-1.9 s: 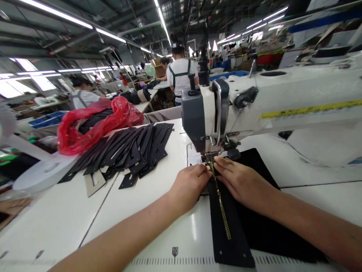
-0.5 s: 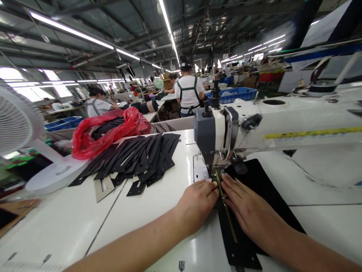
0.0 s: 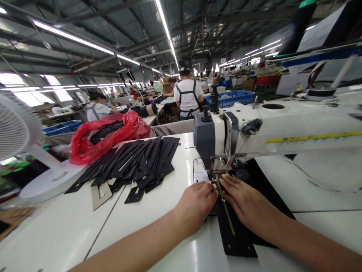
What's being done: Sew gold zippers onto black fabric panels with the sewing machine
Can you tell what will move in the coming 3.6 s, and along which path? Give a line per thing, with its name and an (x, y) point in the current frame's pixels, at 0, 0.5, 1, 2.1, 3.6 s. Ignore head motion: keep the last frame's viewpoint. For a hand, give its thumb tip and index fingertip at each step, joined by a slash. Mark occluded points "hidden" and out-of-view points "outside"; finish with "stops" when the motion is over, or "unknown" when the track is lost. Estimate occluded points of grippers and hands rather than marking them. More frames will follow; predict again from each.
black fabric panel with gold zipper: (249, 204) (244, 194) (243, 194) (241, 193) (240, 182)
left hand: (217, 198)/(219, 196) (213, 192)/(215, 191) (217, 200)/(222, 192) (223, 194)/(215, 198) (216, 198)/(218, 198)
right hand: (227, 191)/(218, 182) (223, 181)/(217, 181) (224, 179)/(224, 178) (229, 189)/(226, 195) (239, 199)/(222, 192)

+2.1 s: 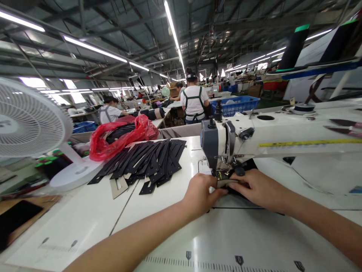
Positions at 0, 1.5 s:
black fabric panel with gold zipper: (240, 189) (240, 180)
right hand: (230, 185)/(227, 190) (239, 195)/(224, 189)

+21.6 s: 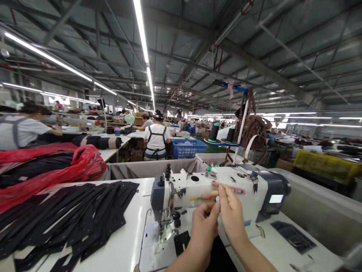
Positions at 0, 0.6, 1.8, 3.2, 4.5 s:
pink thread snips: (232, 189) (232, 198) (231, 186) (217, 194) (217, 194)
bobbin full of black thread: (218, 199) (213, 207) (211, 216) outside outside
left hand: (221, 200)/(221, 207) (217, 207)/(215, 215) (214, 212)/(209, 229) outside outside
right hand: (219, 185)/(211, 185) (234, 203)/(230, 196) (232, 189)/(224, 177) outside outside

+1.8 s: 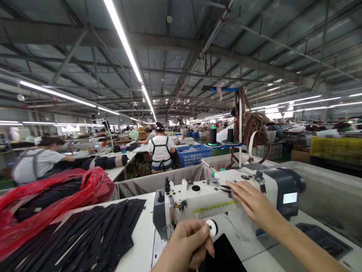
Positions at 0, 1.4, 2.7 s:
pink thread snips: (233, 191) (217, 202) (217, 202)
bobbin full of black thread: (211, 227) outside outside
left hand: (212, 223)/(212, 243) outside outside
right hand: (234, 194)/(225, 182) outside outside

